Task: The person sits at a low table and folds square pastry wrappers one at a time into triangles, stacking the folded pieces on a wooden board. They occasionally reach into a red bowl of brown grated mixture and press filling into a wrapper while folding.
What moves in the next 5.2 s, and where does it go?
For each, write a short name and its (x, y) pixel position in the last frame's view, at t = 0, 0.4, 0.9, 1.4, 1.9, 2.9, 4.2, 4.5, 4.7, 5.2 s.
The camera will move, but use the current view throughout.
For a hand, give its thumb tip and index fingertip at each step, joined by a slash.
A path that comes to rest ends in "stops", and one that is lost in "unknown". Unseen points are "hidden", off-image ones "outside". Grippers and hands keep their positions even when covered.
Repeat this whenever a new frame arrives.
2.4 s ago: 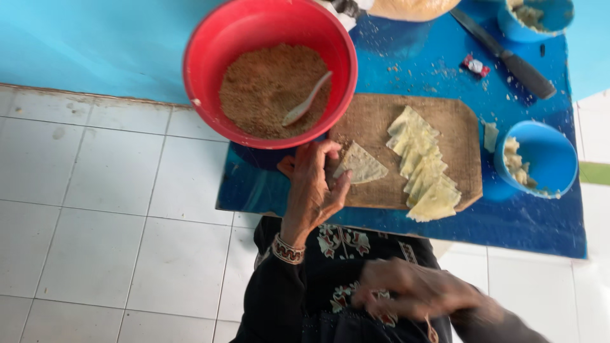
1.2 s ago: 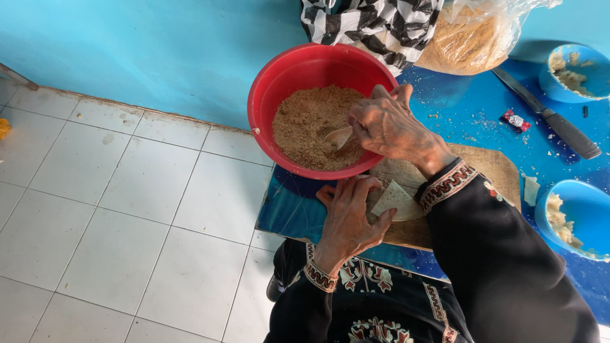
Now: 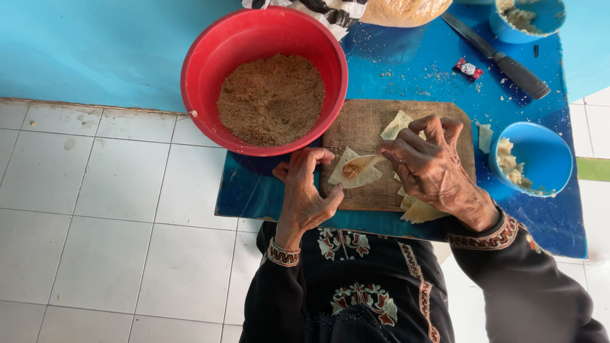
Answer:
white plastic spoon: (363, 163) (363, 167) (365, 168) (367, 125) (298, 131) stops
left hand: (339, 190)/(330, 161) (339, 191)/(330, 161) (340, 193)/(332, 163) (340, 191)/(332, 163) (340, 188)/(330, 164) (334, 187)/(325, 170) (334, 185)/(318, 165) (338, 186)/(327, 167) (337, 191)/(331, 168) (340, 190)/(340, 164)
right hand: (390, 161)/(381, 147) (394, 168)/(383, 151) (403, 169)/(390, 155) (394, 132)/(390, 126) (362, 158)/(360, 143) (363, 184)/(361, 174) (354, 188)/(355, 174) (356, 188)/(353, 176) (355, 187)/(353, 177) (355, 198)/(352, 177)

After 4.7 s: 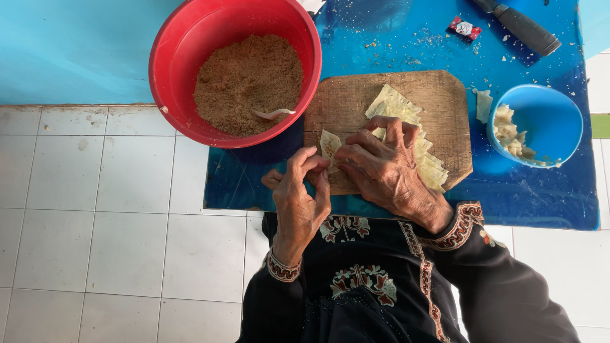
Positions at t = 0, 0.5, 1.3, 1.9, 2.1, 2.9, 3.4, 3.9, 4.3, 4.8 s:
pale triangular pastry wrapper: (330, 150) (329, 146) (328, 141) (328, 142) (329, 140) (327, 144) (327, 140) (321, 135) (320, 126) hidden
left hand: (325, 173)/(314, 149) (327, 172)/(322, 145) (325, 160)/(322, 150) (330, 163)/(329, 150) (329, 160)/(328, 148) (327, 161)/(326, 144) (323, 155)/(324, 138) (315, 154)/(319, 128) (314, 149)/(311, 117) (322, 144)/(309, 115)
right hand: (343, 168)/(339, 157) (343, 179)/(337, 157) (338, 159)/(331, 147) (339, 153)/(336, 145) (340, 164)/(335, 145) (338, 154)/(335, 142) (343, 148)/(332, 131) (332, 141)/(323, 114) (334, 131)/(327, 116) (344, 222)/(343, 218)

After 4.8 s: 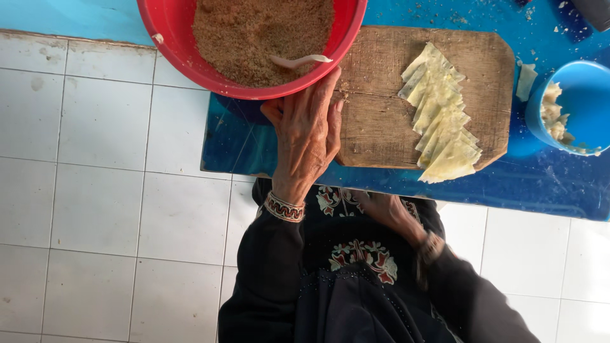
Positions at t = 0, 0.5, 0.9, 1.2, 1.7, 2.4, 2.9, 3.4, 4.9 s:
pale triangular pastry wrapper: (450, 165) (450, 165) (450, 165) (448, 162) (460, 111) (379, 124) stops
left hand: (342, 104)/(334, 67) (341, 108)/(337, 75) (394, 176)/(402, 126) (398, 176)/(404, 132) (400, 169)/(399, 132) (364, 146)/(360, 139) (366, 160)/(358, 146) (366, 159)/(354, 125) (367, 154)/(359, 136)
right hand: (347, 192)/(345, 188) (383, 248)/(379, 241) (453, 184)/(455, 170) (450, 184)/(454, 169) (462, 123)/(475, 116) (449, 144)/(450, 122) (551, 166)/(564, 142) (543, 160)/(564, 146) (391, 128)/(382, 106)

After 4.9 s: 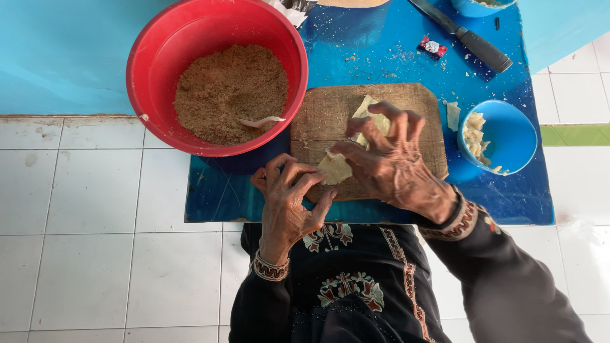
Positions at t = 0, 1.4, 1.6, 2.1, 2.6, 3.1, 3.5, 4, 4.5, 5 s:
white plastic spoon: (260, 122) (260, 122) (260, 122) (260, 122) (260, 122) (260, 122) (260, 122) (253, 114) (257, 80) (256, 87)
left hand: (333, 193)/(323, 179) (331, 196)/(323, 182) (332, 194)/(322, 180) (330, 179)/(321, 173) (334, 190)/(323, 181) (333, 196)/(321, 181) (334, 190)/(321, 179) (328, 172)/(319, 168) stops
right hand: (349, 169)/(337, 152) (488, 189)/(512, 181) (479, 199)/(505, 180) (344, 132)/(308, 109) (516, 184)/(522, 158) (506, 182)/(511, 181) (518, 188)/(528, 168) (274, 120)/(261, 100) (267, 66)/(265, 66) (275, 65)/(273, 74)

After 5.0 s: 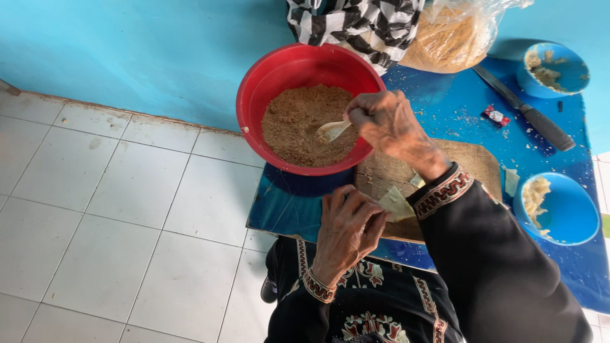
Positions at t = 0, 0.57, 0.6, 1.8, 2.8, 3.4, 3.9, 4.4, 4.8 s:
white plastic spoon: (336, 129) (418, 195) (416, 197) (405, 209) (350, 141) (408, 194) (400, 216) (348, 140) (326, 152)
pale triangular pastry wrapper: (395, 205) (394, 211) (393, 212) (394, 212) (392, 214) (392, 214) (390, 213) (386, 217) (391, 212)
left hand: (387, 217)/(379, 213) (385, 222)/(377, 206) (384, 222)/(376, 204) (378, 225)/(374, 209) (378, 224)/(370, 209) (377, 224)/(371, 210) (374, 225)/(369, 212) (370, 226)/(366, 210) (367, 223)/(367, 212)
right hand: (357, 114)/(352, 120) (453, 189)/(445, 187) (451, 193)/(443, 191) (438, 210)/(434, 204) (376, 141)/(369, 135) (448, 195)/(440, 190) (435, 235)/(424, 221) (378, 170)/(375, 147) (409, 216)/(406, 198)

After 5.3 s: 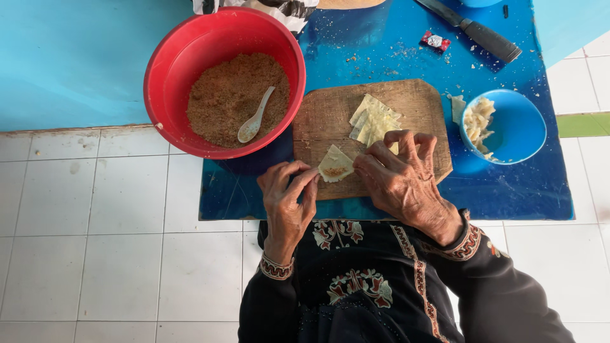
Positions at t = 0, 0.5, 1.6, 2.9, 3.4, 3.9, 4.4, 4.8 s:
left hand: (317, 179)/(317, 170) (323, 180)/(322, 168) (333, 180)/(329, 169) (329, 180)/(328, 168) (329, 174)/(328, 164) (327, 174)/(328, 163) (326, 181)/(330, 164) (328, 172)/(327, 160)
right hand: (361, 170)/(359, 161) (357, 172)/(358, 157) (352, 174)/(351, 163) (341, 185)/(336, 166) (336, 173)/(336, 163) (337, 172)/(335, 161) stops

